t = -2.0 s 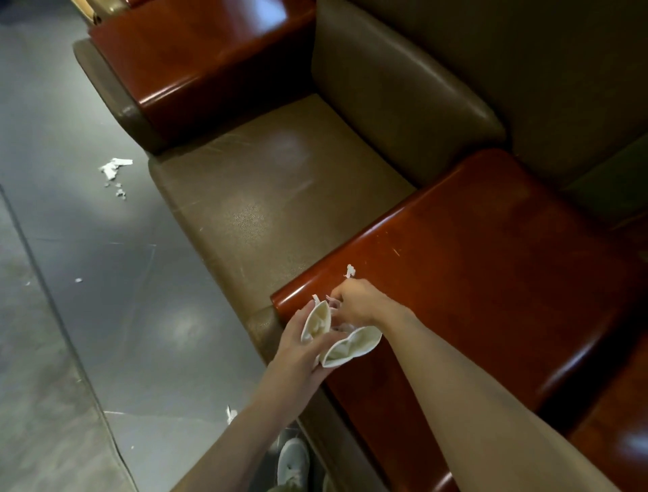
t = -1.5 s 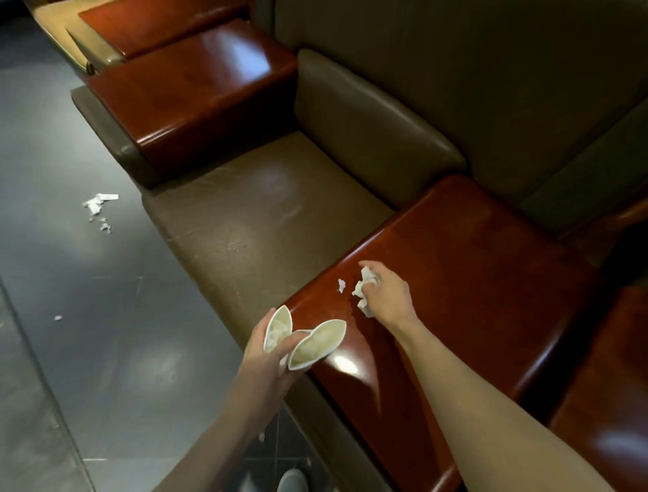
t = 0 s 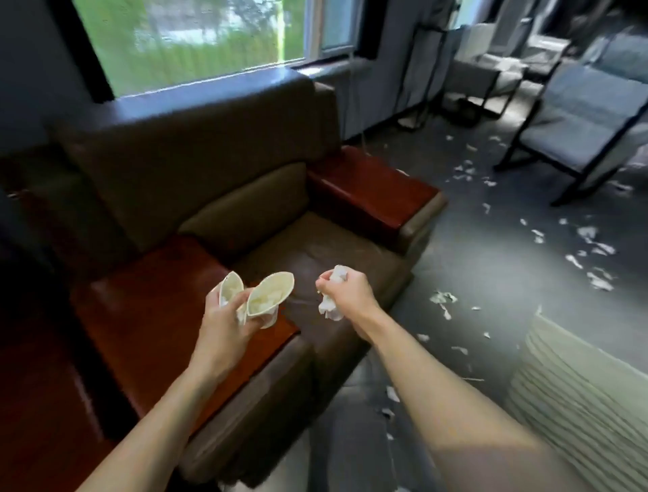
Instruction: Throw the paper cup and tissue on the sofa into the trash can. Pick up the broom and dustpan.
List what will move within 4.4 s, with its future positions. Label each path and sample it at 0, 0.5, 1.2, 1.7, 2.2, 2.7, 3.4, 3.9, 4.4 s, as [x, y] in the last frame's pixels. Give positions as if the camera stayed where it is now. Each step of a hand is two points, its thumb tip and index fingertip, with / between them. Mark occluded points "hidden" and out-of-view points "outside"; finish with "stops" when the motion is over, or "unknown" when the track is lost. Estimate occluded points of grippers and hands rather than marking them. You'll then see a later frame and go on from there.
squashed white paper cups: [258, 296] [535, 220] [535, 116] [487, 91] [415, 81] [362, 80] hidden hidden hidden
crumpled white tissue: [332, 294] [598, 242] [565, 118] [500, 91] [424, 83] [366, 88] [333, 121] hidden hidden
left hand: [267, 311]/[255, 286] [541, 231]/[537, 213] [539, 121]/[535, 112] [491, 95]/[486, 89] [418, 86]/[417, 78] [366, 81]/[365, 81] [332, 128]/[321, 125] [331, 103]/[326, 102] [343, 89]/[339, 86]
right hand: [318, 280]/[318, 281] [580, 239]/[588, 236] [556, 113]/[560, 111] [494, 87]/[492, 87] [419, 80]/[417, 81] [361, 86]/[360, 86] [330, 118]/[329, 122] [330, 106]/[330, 104] [339, 85]/[336, 87]

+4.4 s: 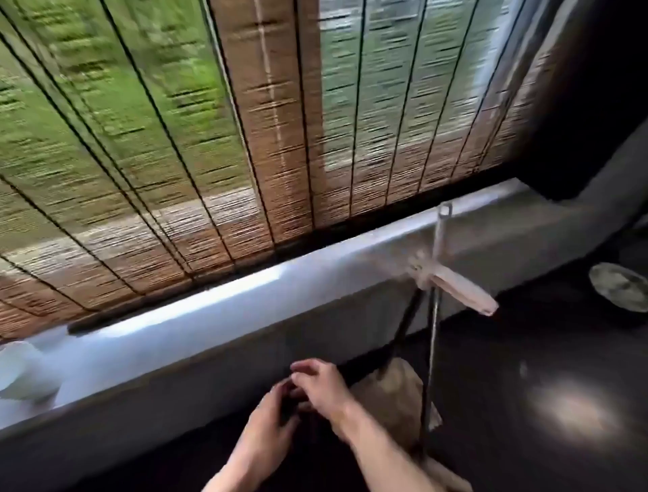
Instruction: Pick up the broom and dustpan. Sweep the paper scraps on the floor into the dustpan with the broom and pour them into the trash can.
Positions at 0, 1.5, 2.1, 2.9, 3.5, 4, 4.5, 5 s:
broom with metal shaft and white grip: [432, 340] [420, 307] [555, 421] outside outside outside outside outside
long-handled beige dustpan: [395, 402] [398, 390] [436, 391] [533, 449] [525, 448] [523, 454] outside outside
left hand: [292, 422]/[298, 379] [453, 320]/[473, 293] [607, 292]/[580, 294] outside outside outside outside unknown
right hand: [294, 379]/[289, 371] [453, 213]/[449, 211] outside unknown

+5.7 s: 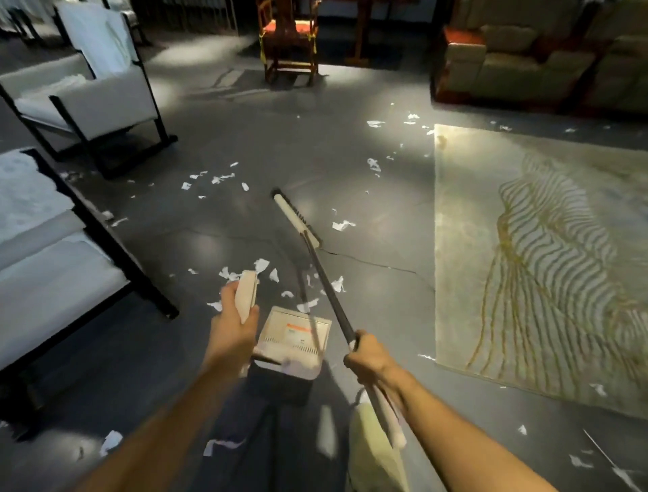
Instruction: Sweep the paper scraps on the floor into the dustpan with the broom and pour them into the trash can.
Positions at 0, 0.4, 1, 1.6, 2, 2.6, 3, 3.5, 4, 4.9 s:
broom with metal shaft and white grip: [332, 296] [366, 182] [347, 101] [319, 48] [280, 33] [237, 12] [202, 6] [164, 4] outside outside
long-handled beige dustpan: [293, 343] [346, 200] [332, 119] [316, 69] [285, 49] [238, 22] [204, 13] [162, 8] outside outside
left hand: [253, 307]/[246, 283] [311, 182]/[304, 168] [314, 101]/[307, 91] [294, 57]/[288, 41] [258, 33]/[251, 20] [221, 13]/outside [189, 8]/outside outside outside outside
right hand: [343, 356]/[345, 349] [375, 214]/[370, 202] [361, 112]/[354, 112] [331, 60]/[327, 55] [292, 39]/[287, 43] [247, 19]/[245, 19] [212, 13]/[209, 12] [178, 9]/[172, 10] outside outside

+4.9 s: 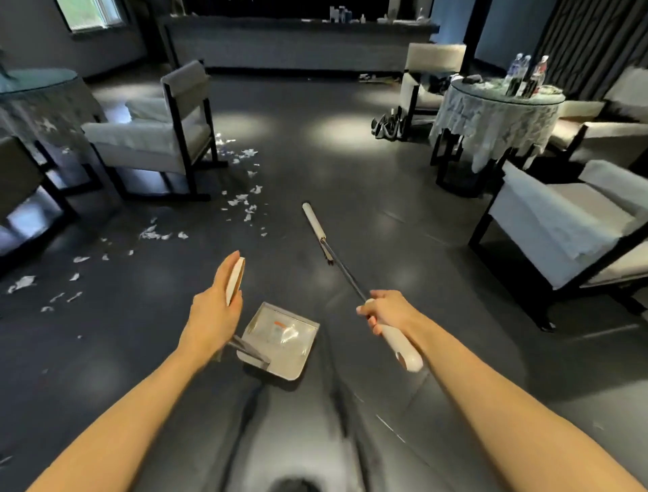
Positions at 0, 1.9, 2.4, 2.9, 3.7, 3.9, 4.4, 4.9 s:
broom with metal shaft and white grip: [348, 276] [312, 78] [294, 64] [262, 58] [204, 51] [186, 53] [146, 51] [106, 54]
long-handled beige dustpan: [278, 341] [301, 84] [290, 71] [261, 61] [207, 53] [192, 54] [155, 55] [122, 58]
left hand: [240, 289]/[236, 249] [289, 73]/[285, 64] [276, 63]/[271, 56] [248, 54]/[243, 49] [195, 48]/[189, 42] [179, 48]/[173, 43] [143, 51]/[136, 46] [110, 54]/[102, 51]
right hand: [360, 315]/[369, 295] [320, 83]/[319, 85] [302, 69]/[299, 69] [269, 62]/[268, 61] [212, 54]/[210, 53] [195, 54]/[192, 57] [154, 53]/[152, 54] [113, 55]/[111, 55]

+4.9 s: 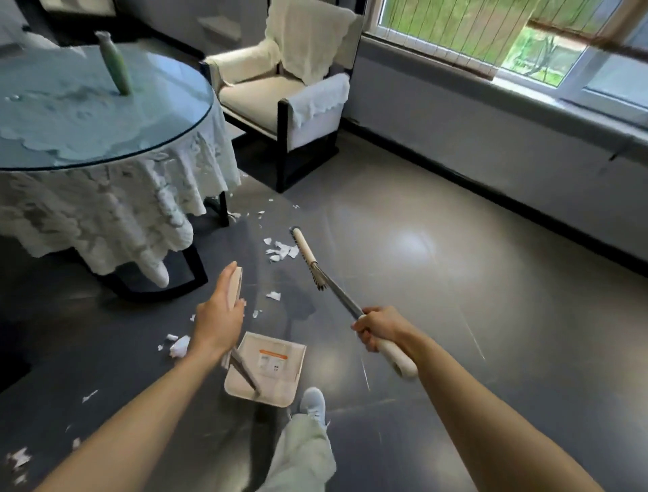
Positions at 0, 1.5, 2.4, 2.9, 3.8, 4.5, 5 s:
broom with metal shaft and white grip: [342, 296] [338, 129] [291, 88] [253, 85] [287, 108] [286, 109] [313, 139]
long-handled beige dustpan: [266, 369] [360, 144] [310, 97] [274, 77] [287, 91] [284, 93] [303, 114]
left hand: [240, 298]/[234, 261] [330, 140]/[320, 121] [289, 90]/[275, 76] [258, 82]/[249, 59] [274, 96]/[265, 75] [276, 103]/[266, 81] [295, 123]/[282, 106]
right hand: [354, 333]/[353, 324] [357, 135]/[350, 138] [306, 94]/[304, 95] [266, 88]/[264, 91] [305, 107]/[301, 113] [304, 110]/[300, 114] [332, 140]/[323, 145]

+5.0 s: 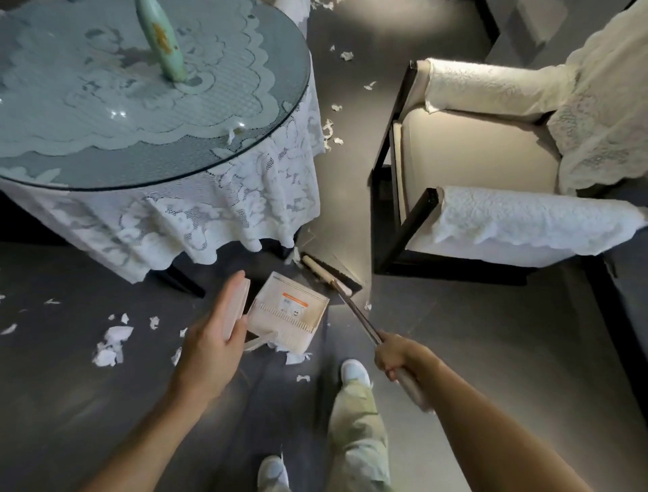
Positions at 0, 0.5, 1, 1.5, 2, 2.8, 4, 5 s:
broom with metal shaft and white grip: [360, 318] [352, 285] [329, 300] [298, 461] [371, 402] outside outside outside
long-handled beige dustpan: [288, 312] [246, 357] [237, 370] outside outside outside outside outside
small pile of white paper scraps: [295, 355] [295, 355] [297, 291] [244, 408] [218, 460] outside [18, 472] [18, 472]
left hand: [241, 321]/[240, 274] [193, 357]/[193, 307] [191, 354]/[188, 306] outside/[78, 479] outside outside outside outside
right hand: [381, 359]/[373, 338] [378, 323]/[366, 304] [351, 337]/[346, 313] outside/[331, 490] [397, 465]/[385, 447] outside outside outside

